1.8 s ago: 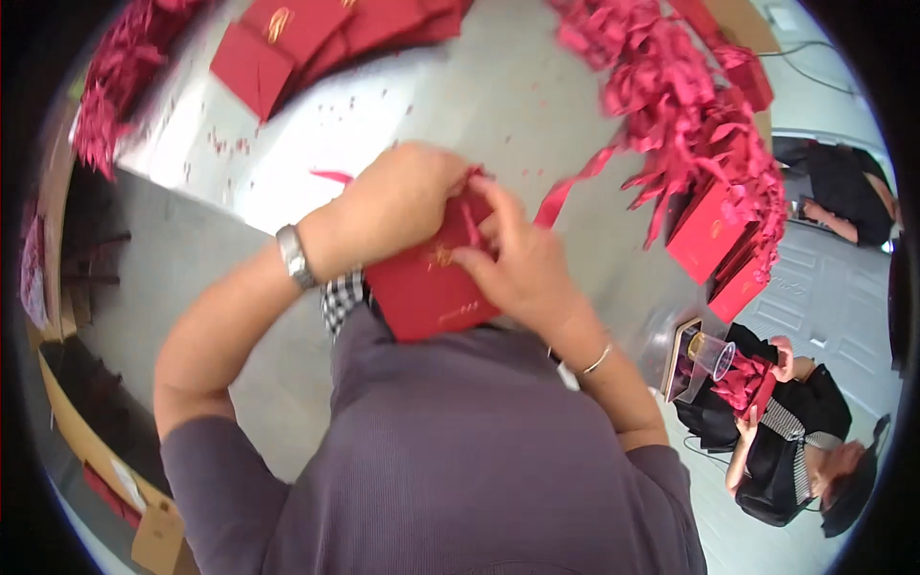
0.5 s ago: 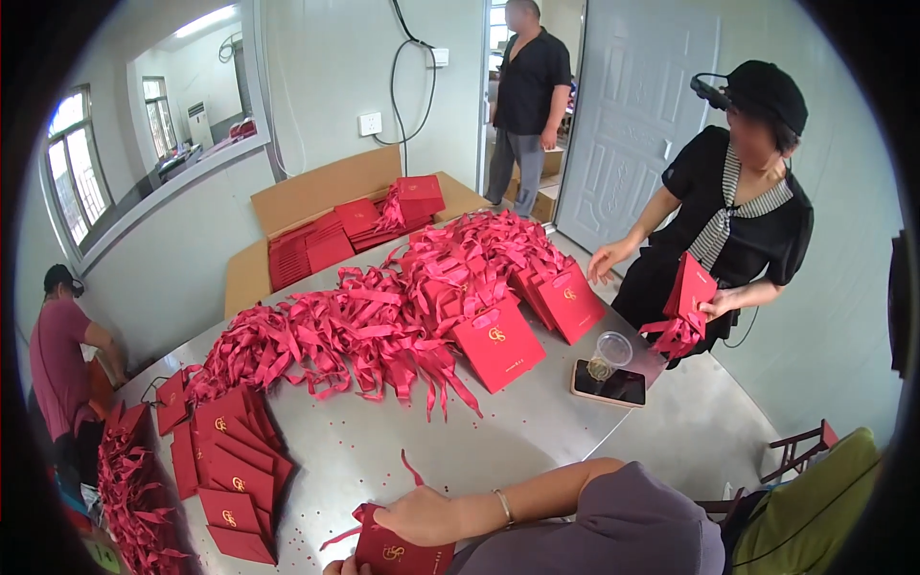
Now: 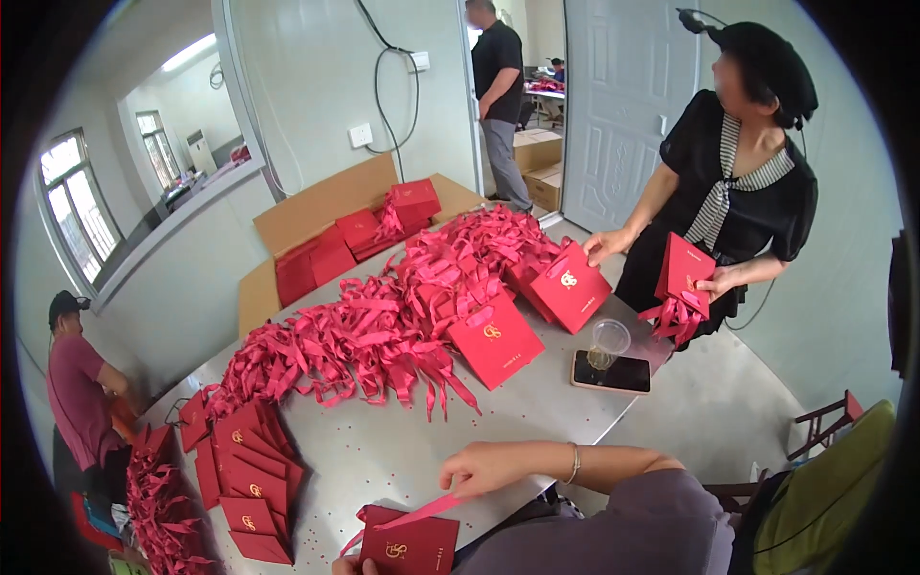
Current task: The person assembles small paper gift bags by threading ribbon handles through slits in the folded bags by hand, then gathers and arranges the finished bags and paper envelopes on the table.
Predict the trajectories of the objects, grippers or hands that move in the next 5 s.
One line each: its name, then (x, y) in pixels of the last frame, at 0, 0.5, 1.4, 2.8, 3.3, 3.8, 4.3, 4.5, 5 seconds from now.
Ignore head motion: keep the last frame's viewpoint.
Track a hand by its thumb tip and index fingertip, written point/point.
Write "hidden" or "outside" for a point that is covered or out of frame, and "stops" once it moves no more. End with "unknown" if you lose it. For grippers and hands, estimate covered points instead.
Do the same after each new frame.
red paper gift bag with gold logo: (408, 545) (417, 522) (421, 528) (421, 536) (412, 541) (408, 543) stops
pink ribbon handle: (424, 512) (410, 454) (417, 464) (408, 507) (419, 508) (415, 507) stops
left hand: (368, 557)/(361, 555) (379, 526)/(370, 519) (381, 532)/(372, 526) (389, 546)/(385, 541) (390, 551)/(390, 546) (388, 552)/(385, 549) (387, 551)/(379, 549) (387, 553)/(380, 549) (375, 548)/(379, 542)
right hand: (454, 493)/(446, 483) (514, 120)/(522, 112) (437, 504)/(427, 491) (410, 527)/(399, 526) (408, 548)/(417, 540) (395, 546)/(416, 540) (398, 542)/(410, 539) (398, 548)/(411, 538) (399, 550)/(410, 540)

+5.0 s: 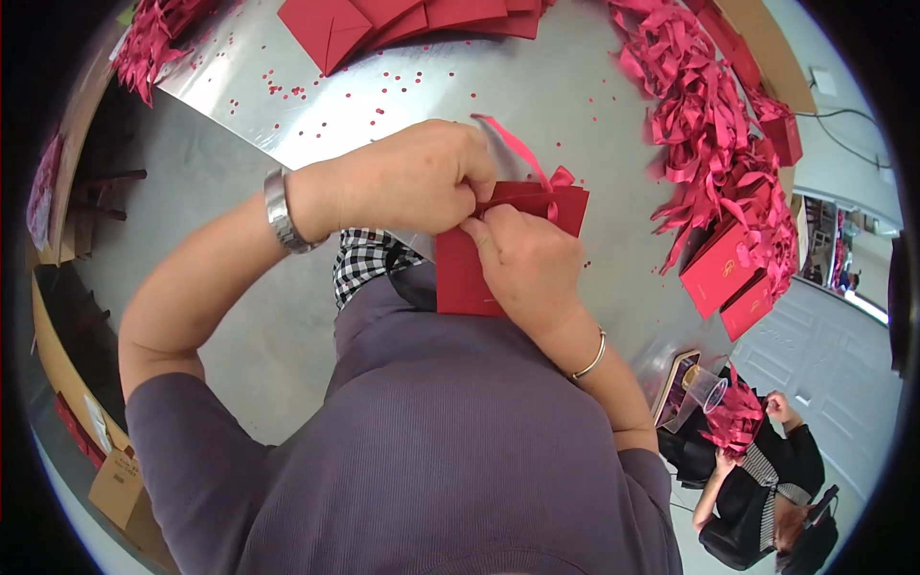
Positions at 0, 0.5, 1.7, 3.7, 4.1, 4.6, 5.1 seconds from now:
red paper gift bag with gold logo: (503, 249) (491, 248) (485, 234) (710, 292) stops
pink ribbon handle: (525, 211) (499, 207) (484, 184) hidden hidden hidden hidden
stack of flat red paper bags: (402, 20) (402, 20) (402, 20) (402, 20) outside outside outside
left hand: (462, 192)/(475, 192) (441, 206)/(446, 206) (433, 92)/(468, 60) (491, 220)/(508, 196) (326, 9)/outside outside outside
right hand: (469, 225)/(495, 237) (451, 236)/(482, 243) (490, 286)/(543, 217) (648, 192)/(674, 165) (536, 3)/(577, 0) outside outside

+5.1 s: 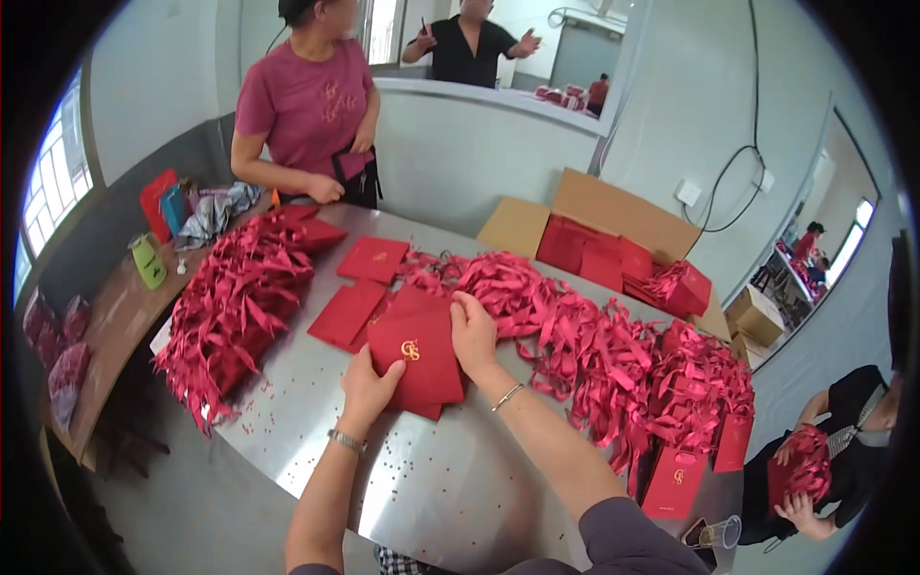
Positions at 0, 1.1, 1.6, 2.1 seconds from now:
stack of flat red paper bags: (417, 355) (431, 382) (455, 438) (508, 475)
left hand: (398, 364)/(371, 345) (411, 384)/(394, 380) (435, 461)/(409, 443) (483, 503)/(464, 486)
right hand: (454, 306)/(457, 296) (465, 357)/(475, 344) (490, 417)/(495, 391) (541, 451)/(538, 423)

